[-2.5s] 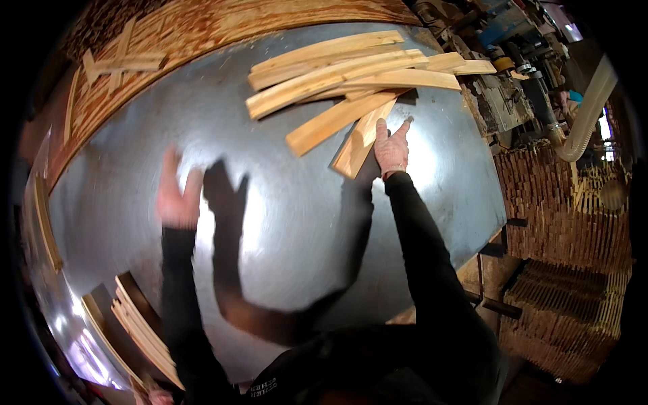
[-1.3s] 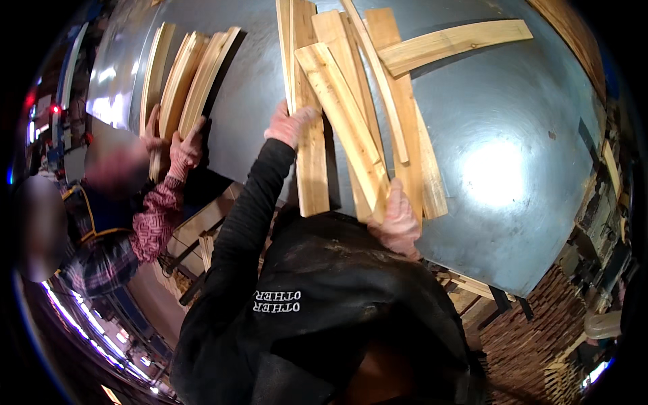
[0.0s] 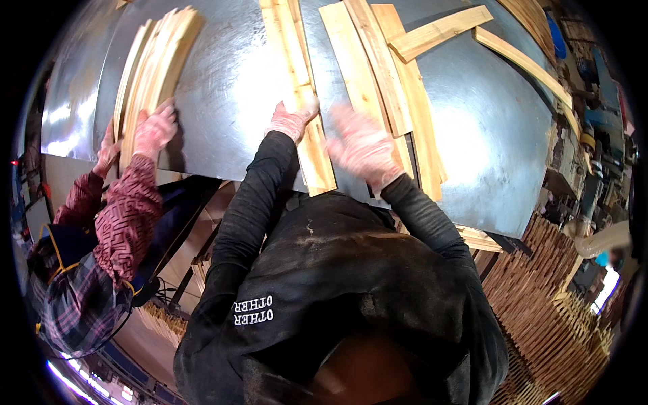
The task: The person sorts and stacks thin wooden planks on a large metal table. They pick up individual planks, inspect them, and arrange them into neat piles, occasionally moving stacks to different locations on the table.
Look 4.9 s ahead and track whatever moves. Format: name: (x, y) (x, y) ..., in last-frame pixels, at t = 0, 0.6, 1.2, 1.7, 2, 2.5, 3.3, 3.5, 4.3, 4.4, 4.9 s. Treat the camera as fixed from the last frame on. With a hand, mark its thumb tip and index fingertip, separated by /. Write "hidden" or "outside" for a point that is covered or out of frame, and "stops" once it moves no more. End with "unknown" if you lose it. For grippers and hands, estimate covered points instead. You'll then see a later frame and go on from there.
stack of pale wooden planks: (298, 91) (322, 84) (284, 78) (283, 78) (277, 82) (278, 74) (250, 73) (254, 70) (218, 58) (218, 53) (195, 66)
bunch of pale wooden planks: (370, 76) (385, 91) (299, 82) hidden hidden hidden hidden hidden hidden hidden hidden
pale knotty wooden plank: hidden (442, 129) (442, 129) (419, 102) (427, 107) (315, 89) (320, 61) (270, 53) (224, 23) hidden hidden
flat golden wooden plank: (415, 96) (415, 96) (415, 96) (422, 100) (407, 99) (323, 77) (343, 66) (343, 66) (343, 66) (343, 66) (316, 66)
left hand: (311, 109)/(286, 101) (341, 103)/(323, 100) (298, 122)/(253, 103) (294, 124)/(251, 101) (286, 120)/(248, 99) (286, 114)/(241, 97) (259, 129)/(217, 109) (267, 135)/(223, 112) (232, 110)/(195, 106) (243, 113)/(193, 101) (289, 94)/(297, 89)
right hand: (331, 134)/(349, 95) (366, 164)/(385, 135) (310, 148)/(312, 122) (425, 154)/(452, 132) (411, 152)/(423, 129) (306, 115)/(308, 110) (304, 102)/(313, 98) (276, 116)/(281, 98) (245, 112)/(246, 87) (270, 85)/(280, 57) (333, 21)/(317, 16)

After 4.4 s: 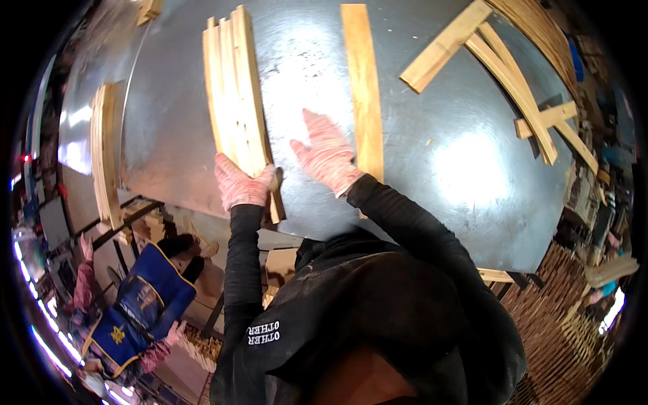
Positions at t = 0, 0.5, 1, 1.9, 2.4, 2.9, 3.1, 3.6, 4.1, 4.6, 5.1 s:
stack of pale wooden planks: (237, 101) (213, 120) stops
flat golden wooden plank: (366, 96) (342, 105) (166, 38) hidden hidden hidden hidden hidden hidden hidden hidden
curved wooden plank: (447, 45) (447, 45) (450, 32) (374, 75) (398, 105) (301, 122) (247, 120) (240, 148) hidden hidden hidden
pale knotty wooden plank: hidden hidden hidden (517, 69) (504, 67) (441, 135) (413, 151) (368, 150) (261, 129) hidden hidden
pair of curved wooden planks: hidden hidden hidden (521, 56) (529, 78) (480, 136) (449, 137) (422, 163) (470, 178) (466, 165) (346, 127)
pair of light wooden planks: hidden hidden hidden hidden hidden hidden (373, 90) (373, 90) (373, 90) (370, 113) (317, 132)
left hand: (269, 169)/(214, 155) (323, 169)/(330, 157) (174, 77)/(165, 81) (372, 95)/(371, 95) (396, 133)/(389, 128) (303, 148)/(275, 135) (259, 160)/(232, 144) (362, 154)/(358, 144) (259, 208)/(246, 197) (371, 137)/(358, 125) (302, 170)/(302, 179)
right hand: (299, 145)/(307, 110) (371, 81)/(349, 66) (400, 52)/(437, 41) (461, 113)/(457, 98) (507, 126)/(526, 114) (470, 185)/(434, 164) (450, 191)/(410, 173) (435, 197)/(413, 183) (466, 237)/(460, 221) (461, 222)/(446, 202) (328, 166)/(326, 149)

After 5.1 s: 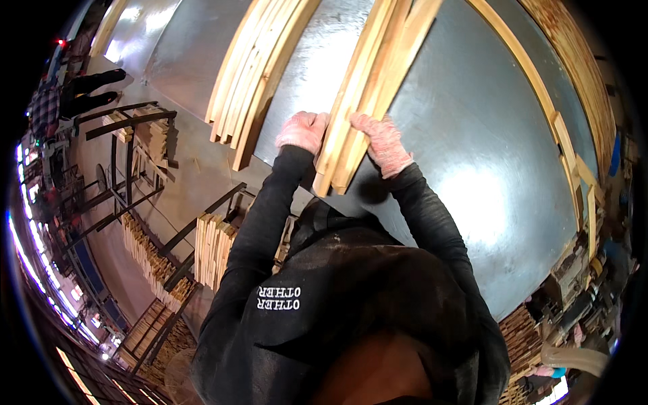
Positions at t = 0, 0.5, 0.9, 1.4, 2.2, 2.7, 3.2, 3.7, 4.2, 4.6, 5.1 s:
pair of curved wooden planks: (387, 86) (348, 58) (377, 62) (418, 52) (428, 61) outside hidden hidden hidden hidden hidden
pair of light wooden planks: (354, 86) (306, 66) (306, 66) (306, 66) (306, 66) (306, 66) (306, 66) (309, 34) (282, 49) hidden hidden
pair of curved wooden planks: (521, 61) (521, 61) (521, 61) (520, 61) (451, 78) (441, 39) (417, 28) (360, 68) (299, 53) hidden hidden
long curved wooden plank: hidden hidden hidden hidden hidden hidden hidden (516, 34) (516, 34) outside (489, 36)
left hand: (325, 115)/(321, 125) (347, 147)/(328, 112) (363, 136)/(373, 129) (360, 100)/(401, 112) (391, 126)/(386, 120) outside (348, 88)/(358, 59) (296, 70)/(297, 38) (213, 52)/(211, 45) outside outside
right hand: (353, 119)/(356, 106) (347, 84)/(346, 85) (368, 83)/(387, 69) (534, 98)/(555, 91) (444, 105)/(420, 95) (435, 102)/(423, 97) (403, 84)/(393, 82) (325, 121)/(342, 107) (356, 30)/(395, 20) outside (478, 32)/(489, 16)

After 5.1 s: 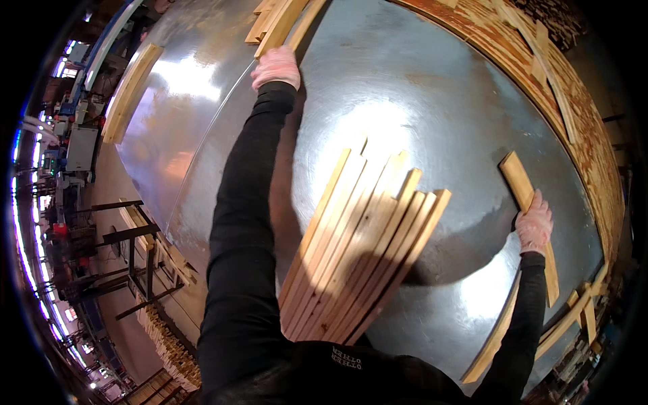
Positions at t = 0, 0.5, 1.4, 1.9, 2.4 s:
long curved wooden plank: (535, 223) (557, 306) (557, 306) hidden hidden
curved wooden plank: (302, 28) (356, 228) (232, 217) (350, 371) (350, 371)
speckled wooden plank: (496, 329) (496, 329) (496, 329) (496, 329) (488, 316)
smooth golden wooden plank: hidden hidden hidden (536, 247) (499, 295)
left hand: (285, 62)/(282, 56) (386, 327)/(395, 295) (229, 249)/(209, 232) outside (474, 395)/(485, 380)
right hand: (525, 214)/(539, 190) (420, 285)/(409, 230) (529, 301)/(546, 284) (524, 299)/(540, 284) (463, 358)/(488, 336)

